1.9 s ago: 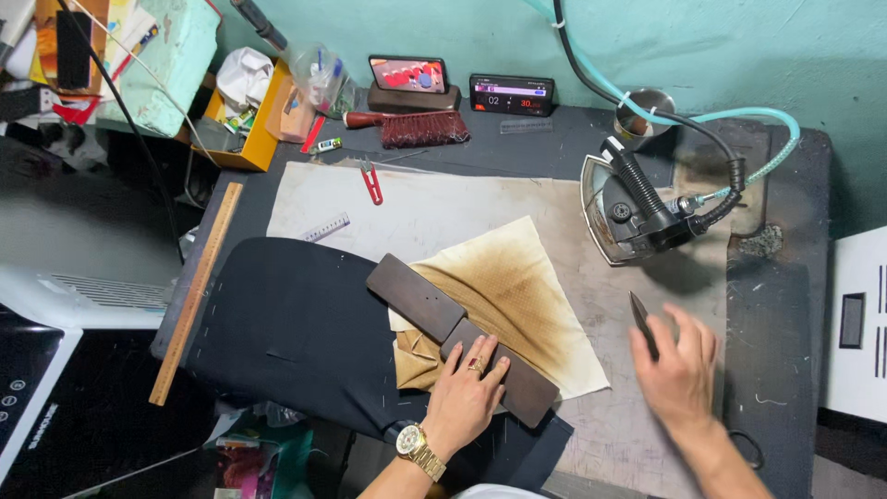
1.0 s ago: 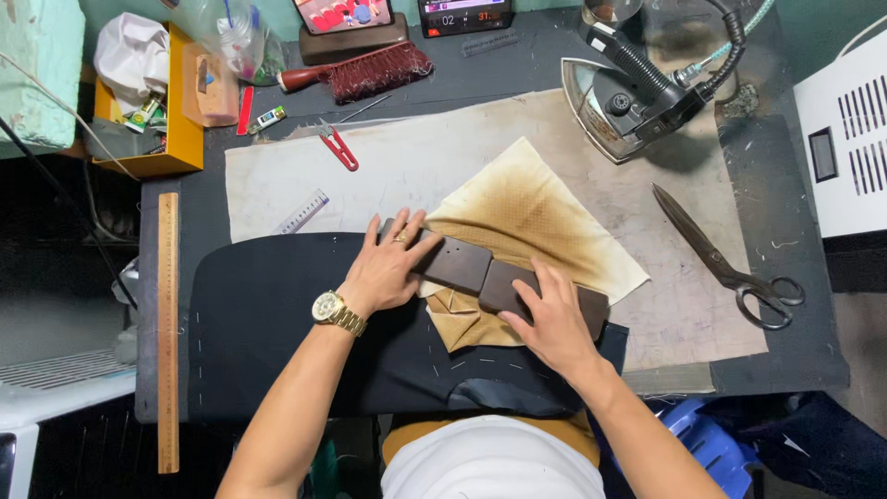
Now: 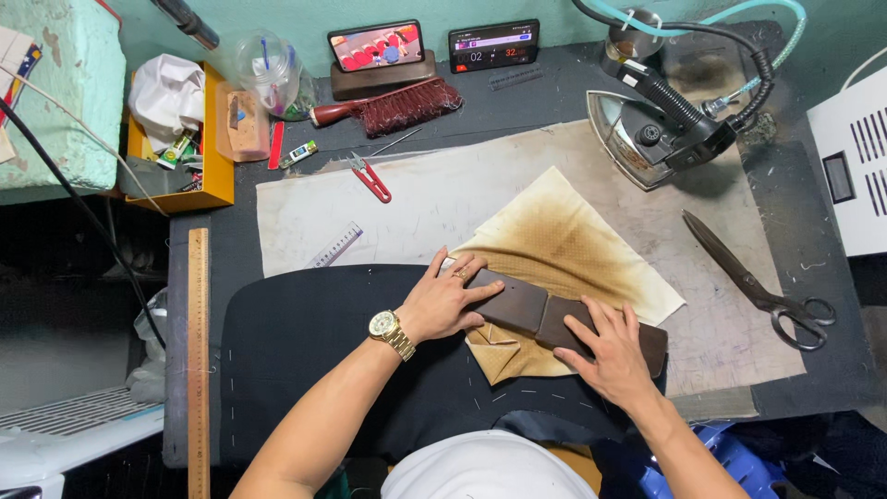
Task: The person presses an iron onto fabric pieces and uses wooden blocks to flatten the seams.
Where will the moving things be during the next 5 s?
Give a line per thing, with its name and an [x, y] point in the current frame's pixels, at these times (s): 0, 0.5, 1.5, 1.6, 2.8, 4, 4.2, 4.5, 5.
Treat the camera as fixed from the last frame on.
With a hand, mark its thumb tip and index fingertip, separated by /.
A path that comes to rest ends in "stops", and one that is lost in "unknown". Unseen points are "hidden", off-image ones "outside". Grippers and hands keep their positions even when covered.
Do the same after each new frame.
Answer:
glossy dark wooden block with small holes: [499, 298] [494, 296] [495, 298] [496, 298] [495, 297] [442, 205] stops
brown wooden block: [601, 335] [600, 336] [600, 337] [600, 337] [600, 335] [608, 311] [624, 282] [664, 290] [686, 271]
scorched cream pressing cloth: [557, 263] [557, 263] [557, 263] [557, 263] [557, 263] [557, 263] [538, 255] [480, 83] [454, 122]
left hand: [481, 323]/[501, 287] [485, 323]/[500, 289] [485, 323]/[500, 288] [485, 323]/[500, 288] [486, 323]/[502, 287] [489, 256]/[500, 225] [517, 205]/[515, 204] [440, 124]/[445, 100] [421, 297]/[419, 271]
right hand: [558, 353]/[566, 322] [556, 351]/[564, 322] [557, 351]/[565, 321] [557, 351]/[564, 321] [556, 349]/[565, 320] [566, 317]/[575, 291] [580, 290]/[589, 264] [619, 298]/[631, 273] [616, 349]/[617, 337]

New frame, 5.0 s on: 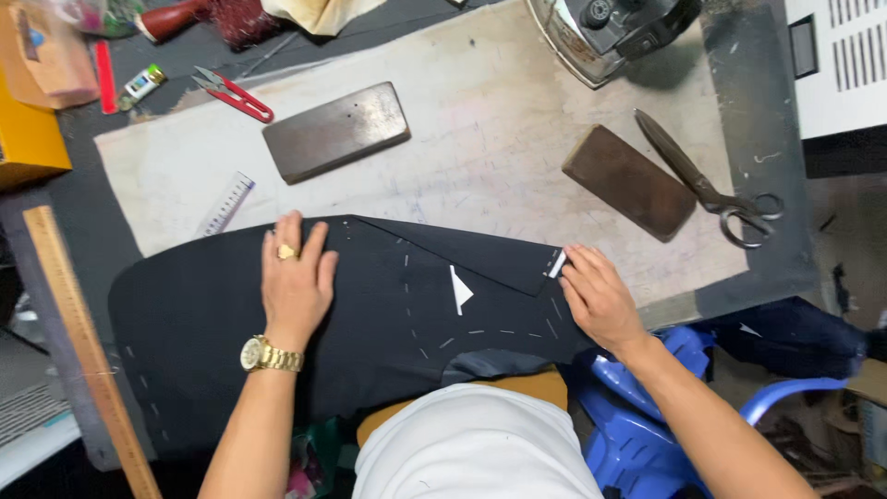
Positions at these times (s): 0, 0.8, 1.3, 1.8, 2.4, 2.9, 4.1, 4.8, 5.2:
brown wooden block: [629, 182] [629, 182] [629, 182] [629, 182] [629, 182] [629, 182] [629, 182] [629, 182] [615, 169]
dark navy jacket panel: [360, 316] [364, 307] [363, 323] [355, 322] [360, 328] [354, 322] [348, 281] [338, 287] [338, 287]
left hand: [334, 252]/[325, 223] [476, 305]/[472, 289] [501, 289]/[484, 273] [467, 284]/[450, 271] [464, 283]/[447, 270] [461, 283]/[443, 269] [309, 227]/[306, 209] [287, 201]/[288, 186] [225, 208]/[215, 194]
right hand: [555, 278]/[556, 266] [610, 250]/[604, 248] [548, 268]/[542, 257] [547, 208]/[547, 194] [548, 208]/[546, 193] [547, 208]/[546, 192] [505, 277]/[502, 273] [569, 220]/[588, 201] [593, 203]/[616, 169]

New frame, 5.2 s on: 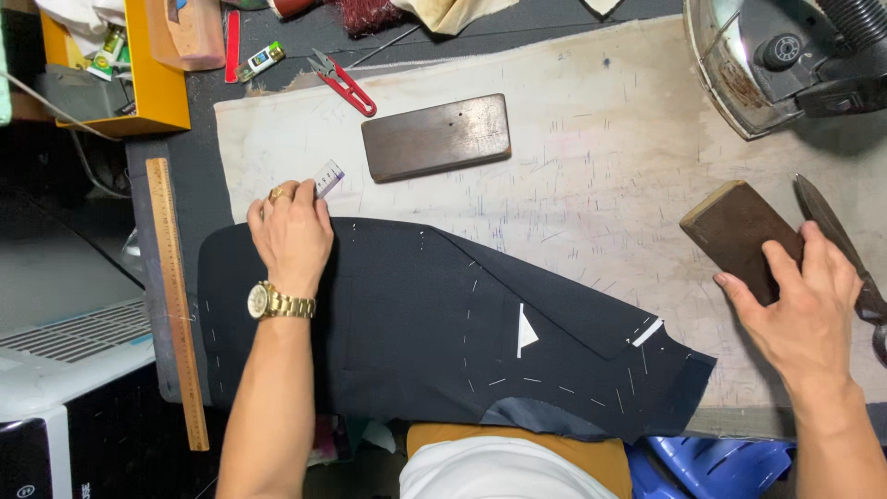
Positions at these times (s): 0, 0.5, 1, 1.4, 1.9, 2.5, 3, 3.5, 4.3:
brown wooden block: [759, 245] [671, 315] [647, 342] [644, 331] stops
thin metal rod tool: [383, 47] [383, 47] [425, 120] [470, 197] [484, 304] [456, 261] [421, 277] [452, 259] [454, 261]
left hand: [321, 199]/[315, 184] [364, 165]/[365, 152] [404, 32]/[402, 55] [481, 193]/[478, 205] [475, 318]/[454, 292] [441, 290]/[449, 269] [416, 300]/[383, 283] [441, 293]/[445, 271] [443, 294]/[451, 270]
right hand: [720, 281]/[765, 250] [651, 354]/[668, 314] [631, 375]/[646, 341] [619, 305]/[615, 274] [533, 338]/[539, 376] [469, 299]/[469, 273] [461, 317]/[462, 310] [457, 302]/[461, 278] [460, 299]/[464, 273]

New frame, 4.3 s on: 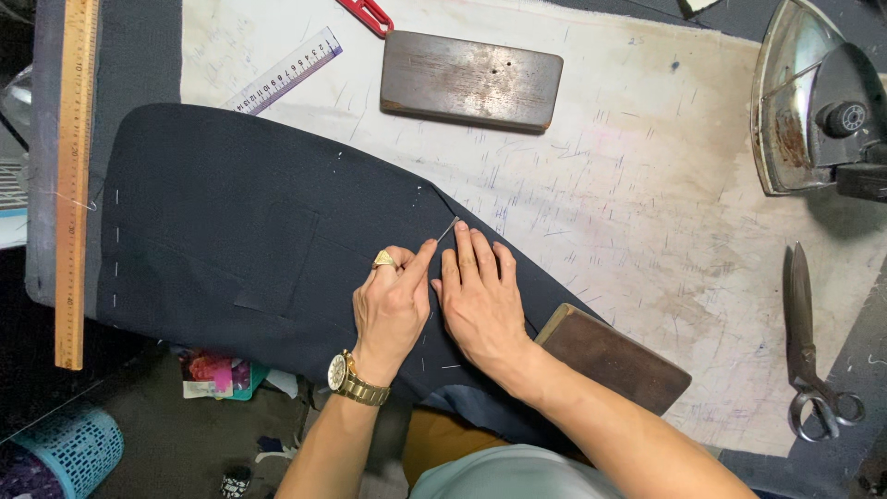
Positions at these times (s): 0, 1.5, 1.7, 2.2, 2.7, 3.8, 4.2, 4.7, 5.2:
brown wooden block: [614, 360] [614, 360] [614, 360] [614, 360] [614, 360] [614, 360] [614, 360] [614, 360] [591, 353]
steam iron: [827, 114] [827, 114] [827, 114] [827, 114] [827, 114] [582, 232] [566, 224] [584, 217] [689, 184]
right hand: [434, 277]/[448, 250] [453, 279]/[456, 258] [449, 277]/[453, 254] [446, 278]/[454, 252] [675, 183]/[713, 159] [542, 257]/[556, 219] [516, 256]/[531, 213] [539, 237]/[557, 191] [564, 372]/[577, 331]

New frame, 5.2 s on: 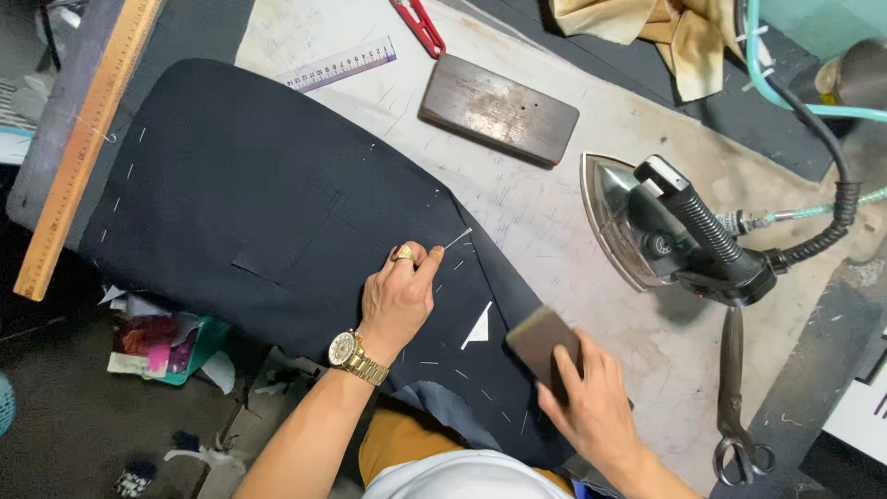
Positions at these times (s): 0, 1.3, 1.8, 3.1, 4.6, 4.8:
brown wooden block: [565, 365] [543, 325] stops
steam iron: [665, 233] [665, 233] [665, 233] [665, 233] [632, 236] [591, 234]
thin metal rod tool: [453, 241] [424, 189] [440, 205] stops
left hand: [422, 263]/[438, 246] [397, 212]/[410, 197] [412, 224]/[425, 215] stops
right hand: [539, 378]/[558, 341] [500, 320]/[521, 292] [434, 246]/[446, 222] [430, 246]/[444, 218] [615, 229]/[633, 202] [567, 237]/[592, 219]

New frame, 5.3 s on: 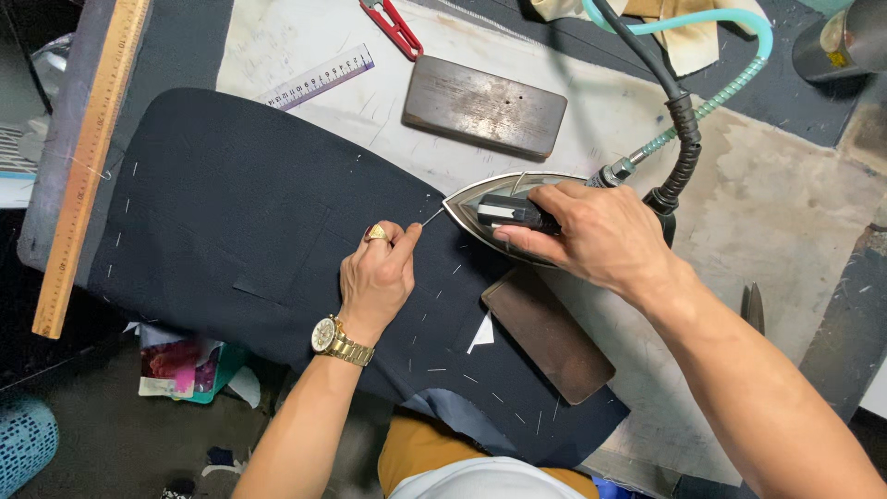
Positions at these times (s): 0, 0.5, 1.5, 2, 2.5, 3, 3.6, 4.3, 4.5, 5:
brown wooden block: [549, 334] [549, 334] [530, 308] [560, 338] [560, 338] [560, 338] [560, 338] [560, 338] [560, 338] [500, 269]
steam iron: [547, 219] [621, 217] [649, 220] [649, 220] [649, 220] [644, 214] [555, 226] [561, 224] [621, 221] [649, 225]
right hand: [506, 236]/[533, 207] [593, 218]/[622, 194] [497, 319]/[522, 284] [437, 275]/[446, 249] [436, 273]/[444, 243] [603, 198]/[632, 169] [512, 241]/[531, 209] [519, 233]/[538, 193] [583, 241]/[602, 215] [472, 280]/[505, 251]

